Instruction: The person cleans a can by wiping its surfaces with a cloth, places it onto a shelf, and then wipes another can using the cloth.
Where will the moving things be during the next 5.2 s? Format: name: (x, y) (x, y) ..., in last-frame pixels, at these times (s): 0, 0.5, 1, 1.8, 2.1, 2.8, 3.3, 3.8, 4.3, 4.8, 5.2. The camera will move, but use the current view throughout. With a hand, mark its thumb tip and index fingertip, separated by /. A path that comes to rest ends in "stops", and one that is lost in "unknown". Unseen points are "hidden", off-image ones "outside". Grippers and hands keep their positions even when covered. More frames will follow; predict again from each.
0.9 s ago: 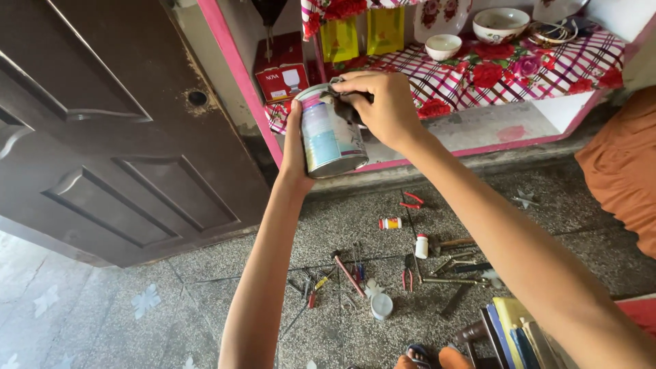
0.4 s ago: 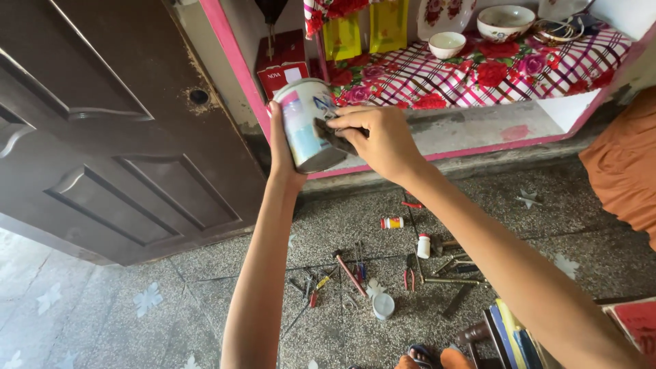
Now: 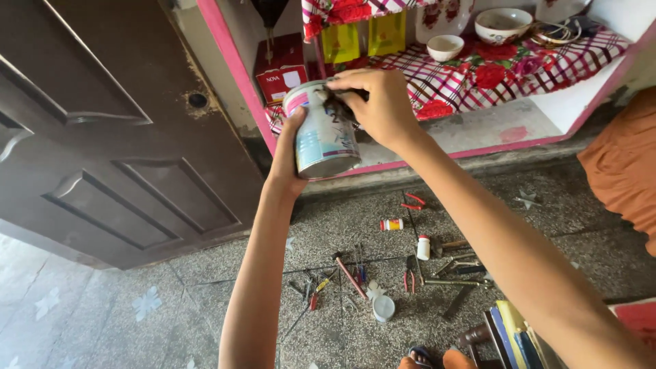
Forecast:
white and blue NAN formula can: (322, 130) (299, 123) (319, 135) (339, 143) (329, 148) (344, 190) (376, 251) (363, 271) (360, 283) (357, 272) (358, 276)
small dark cloth: (340, 100) (327, 129) (350, 122) (370, 119) (354, 130) (372, 172) (395, 233) (375, 259) (365, 261) (378, 276) (383, 249)
left hand: (300, 111)/(322, 112) (274, 107)/(300, 105) (287, 119)/(313, 115) (317, 132)/(334, 136) (306, 138)/(323, 138) (325, 189)/(337, 183) (371, 250)/(369, 231) (353, 265)/(358, 243) (339, 273)/(350, 256) (326, 266)/(354, 248) (328, 266)/(356, 251)
right hand: (344, 96)/(332, 83) (336, 129)/(323, 117) (353, 120)/(344, 109) (368, 116)/(361, 101) (356, 134)/(349, 120) (370, 168)/(359, 157) (398, 231)/(391, 220) (378, 253)/(371, 246) (370, 252)/(363, 245) (381, 268)/(372, 260) (381, 246)/(377, 234)

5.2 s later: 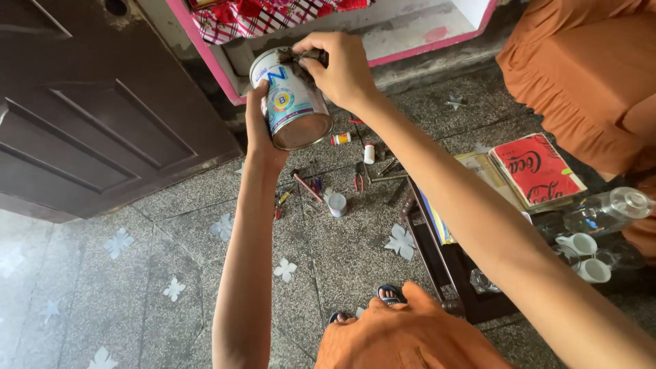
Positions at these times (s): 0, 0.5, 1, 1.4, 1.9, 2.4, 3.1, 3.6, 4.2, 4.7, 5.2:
white and blue NAN formula can: (290, 100) (280, 96) (255, 95) (271, 100) (268, 94) (294, 105) (288, 109) (280, 110) (270, 97) (274, 97) (249, 102)
small dark cloth: (303, 62) (295, 79) (291, 101) (297, 76) (309, 87) (312, 82) (319, 95) (317, 98) (290, 87) (292, 82) (325, 91)
left hand: (260, 84)/(286, 83) (247, 87)/(277, 82) (217, 91)/(252, 78) (229, 98)/(267, 84) (226, 95)/(261, 81) (267, 97)/(281, 93) (250, 115)/(285, 104) (245, 113)/(272, 100) (245, 105)/(278, 96) (251, 102)/(278, 97) (225, 100)/(242, 101)
right hand: (301, 59)/(296, 46) (298, 76)/(288, 66) (301, 100)/(289, 93) (293, 68)/(283, 62) (312, 89)/(299, 79) (316, 75)/(307, 71) (322, 92)/(314, 83) (317, 100)/(312, 88) (307, 80)/(296, 60) (302, 64)/(291, 56) (329, 88)/(325, 83)

